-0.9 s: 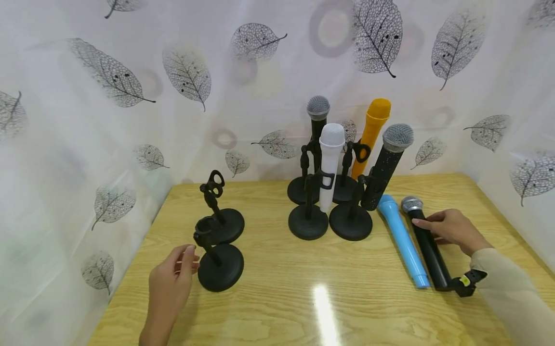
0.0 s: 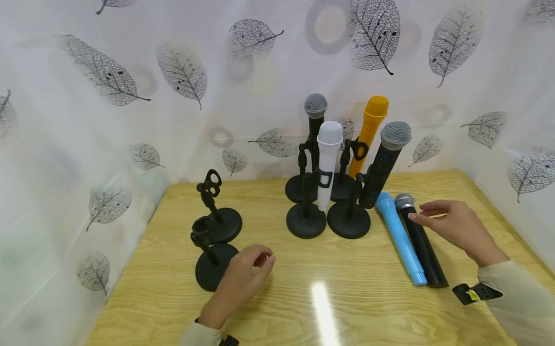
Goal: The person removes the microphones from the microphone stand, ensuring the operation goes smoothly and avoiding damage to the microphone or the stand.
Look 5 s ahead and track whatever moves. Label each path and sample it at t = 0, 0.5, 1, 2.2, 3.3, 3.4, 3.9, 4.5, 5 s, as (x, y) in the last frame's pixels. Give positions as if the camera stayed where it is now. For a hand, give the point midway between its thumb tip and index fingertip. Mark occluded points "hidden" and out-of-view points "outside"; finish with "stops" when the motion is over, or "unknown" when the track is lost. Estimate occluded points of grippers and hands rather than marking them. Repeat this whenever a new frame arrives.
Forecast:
white microphone: (327, 163) (327, 163) (327, 163) (324, 165) (323, 173) (323, 175) (322, 186) (326, 197) (329, 202)
black microphone stand with slotted clip: (306, 205) (306, 205) (308, 206) (306, 209) (304, 216) (303, 219) (302, 232) (303, 245) (305, 250)
left hand: (274, 257) (296, 213) (308, 178) (311, 180) (308, 188) (308, 190) (306, 202) (309, 214) (311, 222)
right hand: (415, 211) (387, 220) (359, 232) (338, 228) (337, 215) (337, 215) (329, 205) (322, 202) (323, 205)

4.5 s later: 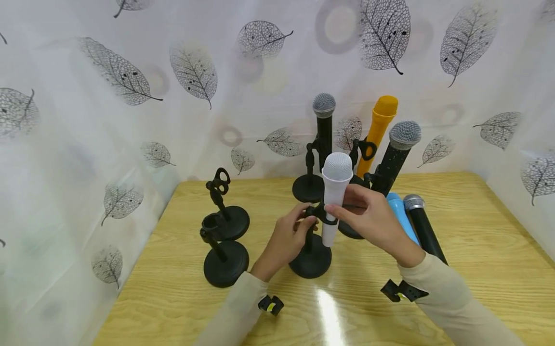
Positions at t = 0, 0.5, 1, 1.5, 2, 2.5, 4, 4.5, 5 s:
white microphone: (334, 197) (337, 201) (336, 204) (340, 205) (341, 205) (343, 204) (344, 201) (345, 199) (347, 194)
left hand: (317, 213) (318, 221) (319, 224) (319, 225) (319, 224) (318, 225) (324, 224) stops
right hand: (330, 201) (330, 204) (330, 209) (333, 210) (335, 209) (338, 208) (340, 205) (341, 203) (343, 198)

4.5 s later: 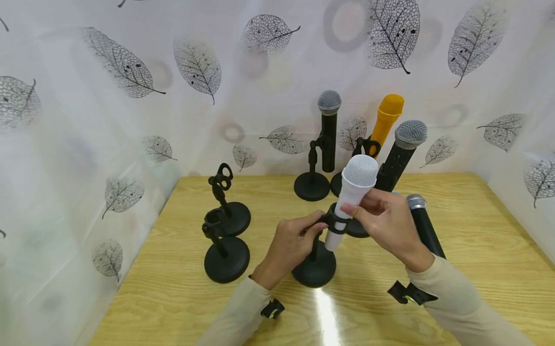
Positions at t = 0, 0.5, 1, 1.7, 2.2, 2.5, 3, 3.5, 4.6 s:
white microphone: (349, 199) (351, 195) (355, 189) (359, 182) (450, 113) (469, 123) (488, 135) (499, 149) (480, 198)
black microphone stand with slotted clip: (315, 250) (315, 250) (315, 250) (316, 251) (315, 249) (315, 251) (306, 242) (299, 235) (281, 211)
left hand: (327, 223) (328, 223) (328, 223) (328, 223) (325, 221) (324, 221) (312, 211) (303, 210) (279, 186)
right hand: (345, 203) (347, 198) (350, 191) (354, 184) (433, 118) (458, 118) (478, 131) (494, 140) (480, 179)

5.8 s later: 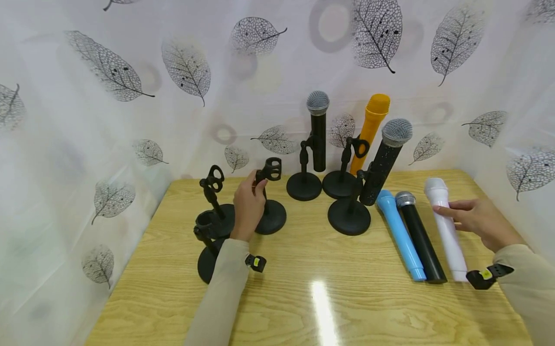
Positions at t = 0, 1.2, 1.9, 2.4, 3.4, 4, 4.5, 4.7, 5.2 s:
white microphone: (447, 229) (438, 237) stops
black microphone stand with ring clip: (304, 172) (304, 172) (304, 172) (304, 172) (304, 172) (308, 174) (308, 175) (308, 177) (309, 184)
left hand: (262, 173) (259, 172) (271, 208) (296, 205) (302, 160) (304, 149) (306, 149) (306, 150) (308, 164)
right hand: (442, 208) (434, 218) (438, 217) (450, 209) (376, 233) (350, 248) (341, 251) stops

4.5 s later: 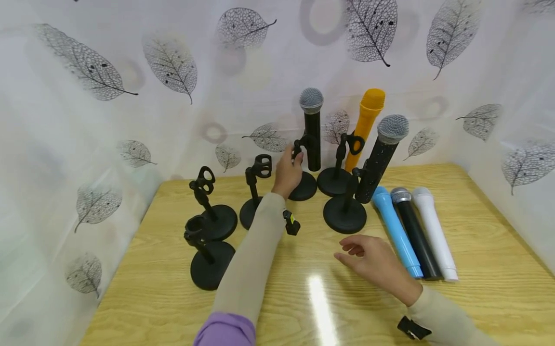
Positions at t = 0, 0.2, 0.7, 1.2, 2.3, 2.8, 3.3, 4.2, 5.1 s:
matte black microphone with grey mesh head: (312, 129) (312, 130) (313, 137) (314, 146) (316, 161) (315, 166) (314, 168) (314, 183) (317, 200)
black microphone stand with ring clip: (302, 174) (302, 176) (303, 183) (303, 192) (303, 209) (302, 216) (301, 218) (300, 233) (301, 248)
left hand: (299, 147) (299, 148) (302, 162) (301, 173) (302, 190) (300, 197) (300, 199) (299, 215) (300, 229)
right hand: (337, 251) (337, 252) (337, 252) (336, 253) (336, 245) (337, 235) (336, 229) (329, 208) (310, 205)

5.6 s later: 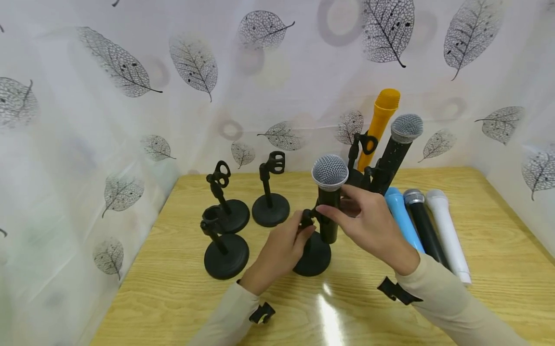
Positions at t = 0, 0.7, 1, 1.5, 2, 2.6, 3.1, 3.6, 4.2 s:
matte black microphone with grey mesh head: (329, 199) (329, 200) (331, 201) (333, 201) (337, 200) (402, 170) (451, 162) (457, 168) (469, 182)
black microphone stand with ring clip: (311, 244) (310, 245) (310, 246) (309, 245) (309, 245) (307, 244) (304, 244) (288, 237) (276, 235)
left hand: (313, 225) (312, 219) (313, 220) (313, 220) (313, 219) (310, 218) (306, 217) (288, 212) (273, 209)
right hand: (322, 205) (323, 205) (324, 208) (328, 212) (331, 208) (383, 181) (436, 169) (450, 172) (471, 171)

